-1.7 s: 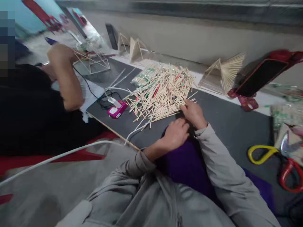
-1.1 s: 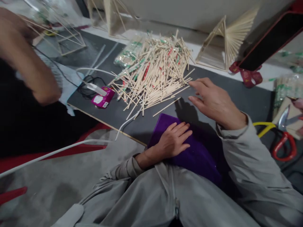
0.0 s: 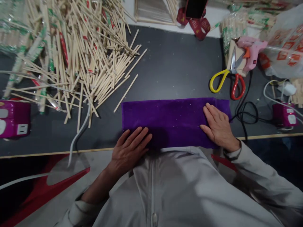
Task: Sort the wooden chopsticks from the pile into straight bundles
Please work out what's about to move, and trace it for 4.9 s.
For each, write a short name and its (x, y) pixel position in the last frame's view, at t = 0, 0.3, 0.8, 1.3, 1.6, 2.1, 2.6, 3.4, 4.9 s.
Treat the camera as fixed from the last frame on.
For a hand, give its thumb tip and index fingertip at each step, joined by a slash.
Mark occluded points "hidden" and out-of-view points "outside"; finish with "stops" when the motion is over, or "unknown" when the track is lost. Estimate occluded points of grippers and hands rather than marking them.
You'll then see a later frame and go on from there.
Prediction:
left hand: (146, 146)/(152, 135) (141, 144)/(147, 133) (144, 145)/(148, 135) (147, 144)/(148, 135) (145, 143)/(147, 135) (183, 122)/(183, 116) (200, 128)/(199, 124) (199, 127)/(198, 125) (199, 130)/(196, 130)
right hand: (199, 126)/(202, 108) (204, 125)/(206, 109) (200, 129)/(197, 127) (171, 146)/(169, 148) (159, 137)/(160, 137) (194, 89)/(194, 90) (190, 94)/(191, 94) (183, 88)/(182, 90) (157, 80)/(157, 82)

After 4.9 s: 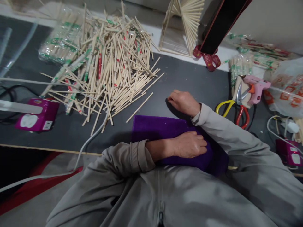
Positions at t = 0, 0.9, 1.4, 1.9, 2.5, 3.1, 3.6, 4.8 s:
left hand: (202, 153)/(199, 152) (201, 149)/(197, 148) (202, 147)/(202, 148) (204, 154)/(200, 150) (211, 154)/(203, 148) (171, 108)/(168, 108) (138, 95)/(135, 90) (150, 101)/(148, 102)
right hand: (169, 100)/(169, 101) (240, 70)/(234, 72) unknown

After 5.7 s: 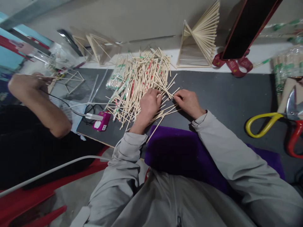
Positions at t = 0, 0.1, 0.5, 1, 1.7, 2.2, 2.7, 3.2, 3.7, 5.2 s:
wooden chopstick with glue residue: (165, 89) (165, 90) (167, 94) (168, 92) (210, 101) (216, 92) (207, 87) (194, 93) (186, 92) (185, 127)
small bunch of wooden chopsticks: hidden (159, 87) (161, 91) (168, 96) (195, 107) (197, 100) (192, 97) (187, 101) (187, 105) (187, 95)
short wooden chopstick: hidden hidden (173, 113) (194, 116) stops
left hand: (162, 95)/(160, 94) (165, 90)/(159, 96) (162, 86)/(164, 96) (173, 99)/(175, 104) (193, 116)/(190, 122) (192, 113)/(190, 121) (186, 108)/(183, 114) (183, 110)/(182, 113) (182, 105)/(180, 107) unknown
right hand: (176, 97)/(174, 100) (176, 97)/(174, 100) (175, 95)/(175, 99) (175, 87)/(174, 95) (181, 88)/(184, 101) (190, 79)/(188, 92) (199, 72)/(198, 81) (201, 74)/(198, 80) (193, 96)/(193, 98) (160, 110)/(164, 112)

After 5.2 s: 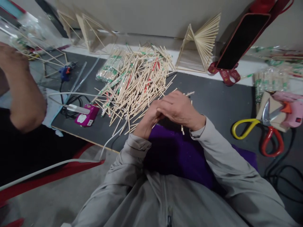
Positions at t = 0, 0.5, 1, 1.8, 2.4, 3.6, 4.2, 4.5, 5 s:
wooden chopstick with glue residue: (182, 126) (183, 95) (174, 121) (194, 102) (205, 108) (193, 110) (186, 110) (180, 107) (181, 104)
small bunch of wooden chopsticks: (187, 95) (179, 99) (165, 121) (188, 109) (184, 111) (170, 105) (167, 98) stops
right hand: (159, 107)/(162, 110) (152, 118)/(150, 119) (161, 104)/(160, 106) (209, 63)/(197, 77) (221, 65)/(216, 75) (198, 76)/(195, 82) (192, 78)/(187, 84) (194, 96)/(197, 99) (189, 90)/(186, 93)

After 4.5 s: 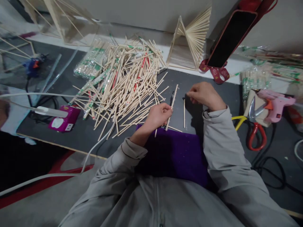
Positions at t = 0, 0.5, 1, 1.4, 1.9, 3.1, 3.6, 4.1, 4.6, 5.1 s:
wooden chopstick with glue residue: (172, 107) (173, 104) (172, 105) (172, 106) (169, 106) (173, 108) (176, 112) (176, 112) (173, 108) (171, 105)
left hand: (173, 111)/(172, 113) (174, 108)/(173, 110) (174, 109)/(172, 111) (174, 110)/(172, 112) (174, 108)/(170, 111) (176, 112)/(172, 114) (178, 117)/(175, 118) (177, 117)/(174, 117) (176, 112)/(173, 114) (173, 110)/(171, 112)
right hand: (186, 95)/(189, 99) (181, 89)/(178, 92) (171, 94)/(173, 96) (174, 95)/(172, 99) (179, 91)/(178, 95) (175, 94)/(175, 93) (188, 89)/(186, 89) (181, 94)/(182, 95) (183, 92)/(183, 94) (170, 99)/(169, 99)

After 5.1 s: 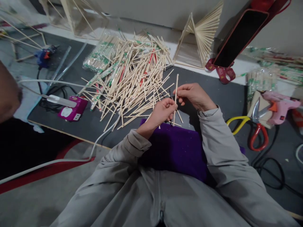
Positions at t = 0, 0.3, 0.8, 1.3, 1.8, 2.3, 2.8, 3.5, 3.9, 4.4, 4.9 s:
wooden chopstick with glue residue: (176, 100) (174, 99) (175, 99) (178, 97) (174, 95) (175, 95) (175, 94) (171, 93) (173, 97) (174, 97) (174, 95)
left hand: (178, 106)/(175, 107) (176, 105)/(174, 106) (179, 104)/(177, 106) (179, 106)/(178, 107) (176, 100)/(175, 104) (177, 103)/(176, 105) (174, 103)/(174, 105) (175, 99)/(173, 103) (176, 101)/(173, 105) (176, 101)/(175, 104) (175, 102)/(177, 99)
right hand: (176, 95)/(175, 95) (177, 94)/(173, 98) (175, 93)/(172, 93) (178, 96)/(176, 97) (175, 92)/(174, 93) (175, 94)/(173, 95) (174, 94)/(172, 94) (172, 93)/(173, 96) (173, 96)/(173, 101) (174, 96)/(174, 100) (176, 92)/(175, 98)

